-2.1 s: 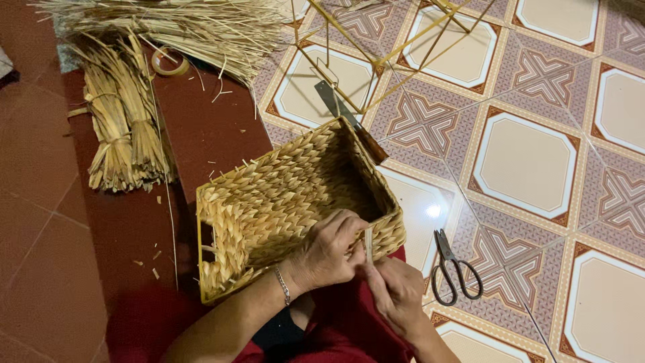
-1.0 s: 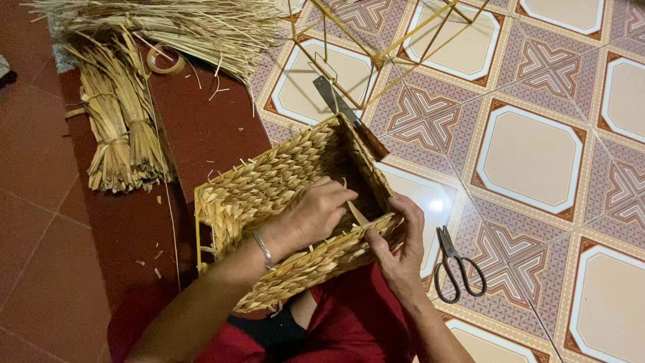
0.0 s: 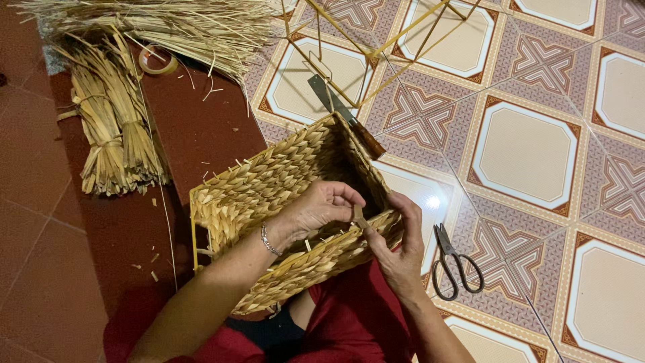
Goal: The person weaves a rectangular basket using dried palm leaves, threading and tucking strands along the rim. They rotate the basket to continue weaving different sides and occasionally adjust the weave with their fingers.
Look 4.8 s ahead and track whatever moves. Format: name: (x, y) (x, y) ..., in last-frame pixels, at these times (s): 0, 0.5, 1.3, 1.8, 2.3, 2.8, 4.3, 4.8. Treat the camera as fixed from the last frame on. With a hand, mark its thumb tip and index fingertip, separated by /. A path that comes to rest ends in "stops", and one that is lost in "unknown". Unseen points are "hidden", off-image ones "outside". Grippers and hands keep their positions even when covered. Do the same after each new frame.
dried palm leaf strand: (359, 217) (364, 218) (358, 223) (358, 221) (360, 222) (362, 237) (357, 240) (346, 224)
left hand: (353, 216)/(361, 205) (360, 220)/(368, 207) (353, 222)/(360, 220) (352, 221)/(360, 218) (353, 221)/(359, 215) (362, 228)/(365, 221) (351, 249)/(347, 225) (346, 215)/(348, 220)
right hand: (370, 230)/(389, 197) (368, 229)/(399, 208) (359, 234)/(367, 232) (364, 232)/(368, 237) (364, 232)/(371, 236) (366, 258)/(369, 252) (346, 258)/(357, 265) (358, 236)/(396, 198)

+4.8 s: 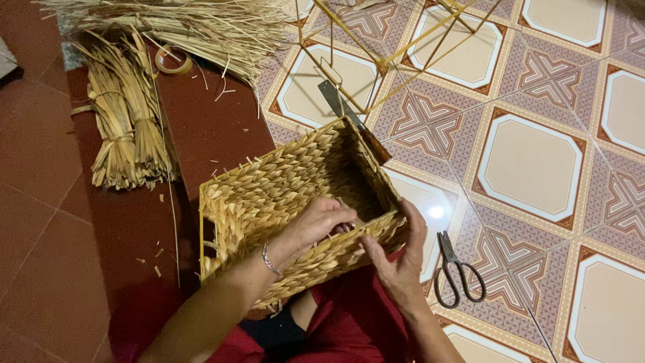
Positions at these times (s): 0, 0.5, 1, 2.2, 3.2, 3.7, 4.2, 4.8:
dried palm leaf strand: (353, 225) (351, 223) (358, 221) (359, 226) (360, 235) (361, 243) (331, 220) (331, 220)
left hand: (352, 215)/(354, 221) (345, 228)/(351, 219) (347, 215)/(348, 212) (351, 229)/(353, 229) (358, 228)/(357, 221) (345, 244)/(350, 237) (321, 240)/(320, 207) (279, 274)/(271, 274)
right hand: (366, 236)/(406, 200) (360, 236)/(406, 204) (360, 237)/(407, 204) (360, 236)/(407, 204) (359, 250)/(366, 247) (362, 255)/(368, 253) (388, 234)/(409, 209) (400, 222)/(408, 193)

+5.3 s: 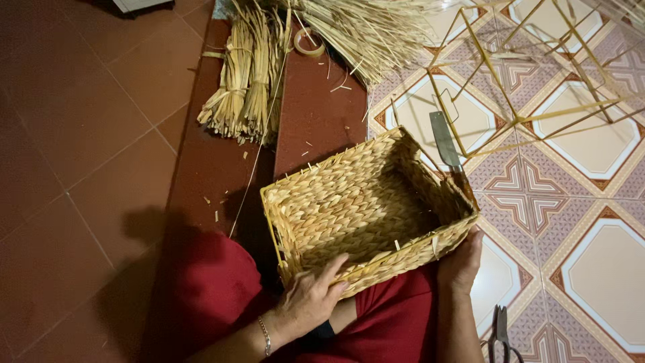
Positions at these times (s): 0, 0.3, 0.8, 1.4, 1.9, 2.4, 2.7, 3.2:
rectangular woven basket: (365, 214) (364, 216) (354, 207) (348, 201) (337, 204) (337, 200) (341, 201) (365, 190)
left hand: (343, 284)/(343, 263) (345, 289)/(347, 271) (330, 280)/(332, 259) (326, 286)/(336, 260) (319, 283)/(330, 265) (326, 279)/(332, 263) (332, 278)/(334, 255) (348, 272)/(348, 263)
right hand: (481, 232)/(462, 210) (481, 233)/(460, 214) (463, 222)/(439, 209) (446, 211)/(436, 211) (422, 193)/(433, 194) (426, 190)/(432, 191) (428, 187)/(432, 186) (459, 195)/(458, 186)

